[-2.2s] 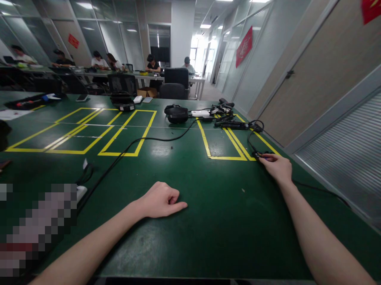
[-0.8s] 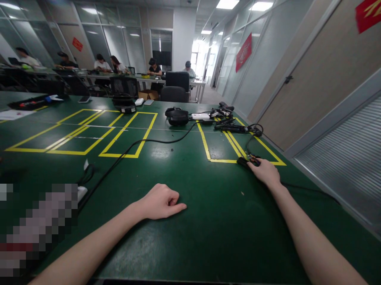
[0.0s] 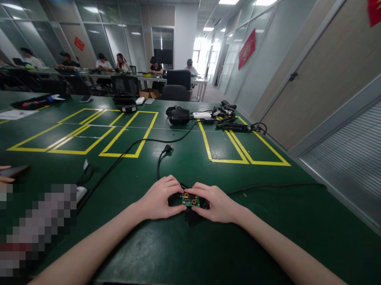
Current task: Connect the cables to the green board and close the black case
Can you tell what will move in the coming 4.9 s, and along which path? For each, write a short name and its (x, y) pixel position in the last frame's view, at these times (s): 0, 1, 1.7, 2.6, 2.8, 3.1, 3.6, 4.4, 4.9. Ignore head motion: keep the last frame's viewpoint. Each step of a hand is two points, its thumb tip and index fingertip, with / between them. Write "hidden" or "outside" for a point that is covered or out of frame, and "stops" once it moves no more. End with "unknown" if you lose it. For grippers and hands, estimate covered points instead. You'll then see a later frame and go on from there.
green circuit board with black power cables: (190, 199) (191, 195) (190, 193) (189, 191) (189, 191) (189, 189) (189, 189) (190, 201) (189, 196)
black case bottom half: (192, 218) (189, 206) (189, 206) (189, 206) (189, 206) (189, 206) (189, 206) (189, 206) (189, 201)
black case lid: (186, 188) (187, 178) stops
left hand: (186, 207)/(184, 199) (180, 194)/(187, 188) (180, 191)/(184, 190) (179, 194)/(182, 189) (178, 191)/(181, 189) (177, 187)/(181, 188) (176, 186)/(175, 188) (173, 197)/(173, 200) (174, 194)/(174, 197)
right hand: (193, 209)/(184, 195) (194, 202)/(188, 190) (194, 200)/(188, 186) (195, 197)/(191, 186) (195, 195)/(190, 187) (194, 194)/(192, 188) (202, 189)/(203, 191) (202, 197)/(203, 202) (201, 194)/(201, 197)

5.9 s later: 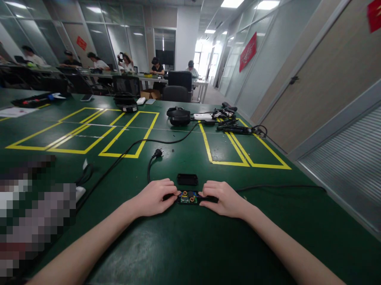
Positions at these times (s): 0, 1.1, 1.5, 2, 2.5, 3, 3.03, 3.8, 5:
black case lid: (188, 179) (188, 179) (186, 178) (187, 180) (187, 180) (187, 182) (187, 182) (188, 187) (190, 192)
left hand: (176, 196)/(175, 203) (178, 190)/(174, 197) (175, 184)/(177, 182) (176, 182)/(177, 182) (175, 180)/(176, 182) (175, 182)/(176, 184) (174, 182)/(176, 184) (173, 185)/(176, 189) (186, 198)/(183, 192)
right hand: (200, 204)/(203, 203) (197, 193)/(199, 201) (197, 182)/(196, 178) (196, 183)/(195, 177) (196, 184)/(195, 180) (197, 185)/(195, 182) (197, 185)/(195, 182) (199, 189)/(197, 187) (190, 200)/(188, 190)

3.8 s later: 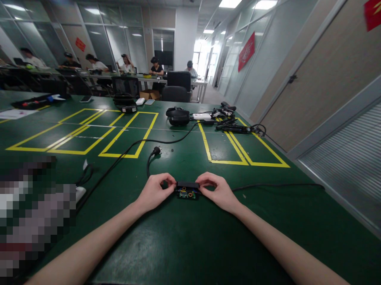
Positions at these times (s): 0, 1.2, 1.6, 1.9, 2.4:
black case lid: (188, 186) (189, 191) (190, 193) stops
left hand: (173, 185)/(175, 188) (186, 197)/(183, 191) (186, 199)/(186, 190) (187, 197)/(187, 189) (187, 191)/(188, 191)
right hand: (199, 188)/(196, 186) (190, 199)/(188, 189) (190, 201)/(187, 191) (191, 200)/(186, 190) (194, 201)/(187, 194)

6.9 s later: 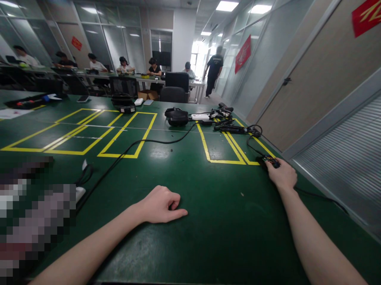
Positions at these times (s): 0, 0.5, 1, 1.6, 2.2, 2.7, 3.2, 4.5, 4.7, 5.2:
green circuit board with black power cables: hidden (240, 162) (192, 202) (191, 193) (190, 198) (190, 193) (189, 192) (190, 192) (191, 200) (189, 194)
black case bottom half: hidden (233, 165) (192, 210) (192, 207) (192, 207) (192, 207) (192, 207) (192, 207) (192, 207) (189, 199)
black case lid: hidden (230, 159) (189, 189) (188, 179) stops
left hand: (186, 212)/(172, 214) (186, 212)/(172, 213) (186, 208)/(185, 198) (183, 202)/(185, 191) (180, 197)/(182, 197) (178, 193)/(180, 192) (177, 192)/(180, 192) (177, 192)/(180, 193) (177, 198)/(180, 200) (176, 195)/(177, 198)

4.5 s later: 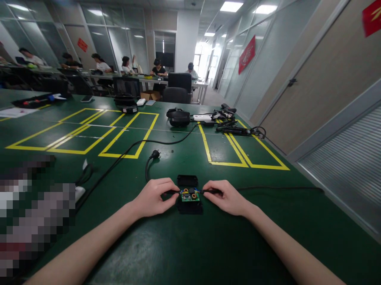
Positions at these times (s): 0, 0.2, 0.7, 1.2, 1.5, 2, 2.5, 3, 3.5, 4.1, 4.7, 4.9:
green circuit board with black power cables: (190, 195) (191, 202) (188, 196) (189, 198) (189, 198) (189, 199) (189, 199) (189, 199) hidden hidden hidden hidden
black case bottom half: (190, 209) (190, 209) (189, 202) (189, 203) (189, 203) (189, 204) (189, 204) (189, 204) (190, 205) (189, 199) stops
black case lid: (188, 180) (188, 180) (188, 180) (188, 180) (188, 180) (188, 183) (190, 186) (190, 190) (191, 197) (190, 193) stops
left hand: (176, 194)/(179, 195) (176, 200)/(179, 202) (176, 197)/(176, 199) (178, 194)/(178, 200) (177, 196)/(179, 193) (177, 194)/(182, 190) (177, 194)/(176, 189) (177, 195)/(178, 189) (173, 206)/(178, 196) (182, 200)/(185, 190) (184, 199)/(188, 189) (184, 197)/(189, 188)
right hand: (203, 193)/(204, 197) (204, 199)/(205, 204) (202, 198)/(200, 197) (201, 203)/(201, 203) (206, 201)/(202, 206) (196, 187)/(194, 180) (196, 189)/(194, 185) (198, 194)/(196, 191) (203, 201)/(199, 199) (195, 201)/(193, 193) (191, 200)/(188, 192) (192, 199)/(188, 191)

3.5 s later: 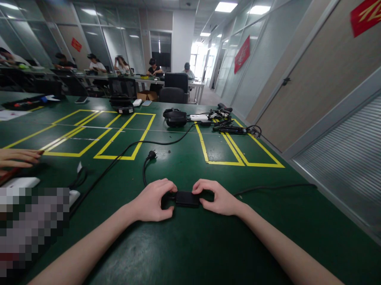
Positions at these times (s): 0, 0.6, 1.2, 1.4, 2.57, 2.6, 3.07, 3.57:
black case bottom half: (187, 205) (186, 199) (186, 199) (186, 198) (189, 200) (189, 200) (189, 204) (224, 161)
black case lid: (187, 198) (186, 194) (186, 194) (186, 193) (189, 195) (189, 195) (189, 199) (225, 156)
left hand: (170, 207)/(175, 197) (180, 200)/(183, 191) (181, 199)/(185, 190) (182, 198)/(186, 189) (186, 202)/(183, 197) (186, 202)/(183, 197) (186, 198)/(183, 199) (175, 187)/(178, 190)
right hand: (201, 201)/(196, 199) (192, 202)/(190, 194) (189, 201)/(185, 192) (189, 199)/(185, 191) (191, 201)/(190, 195) (191, 201)/(190, 195) (189, 210)/(180, 195) (226, 160)/(223, 152)

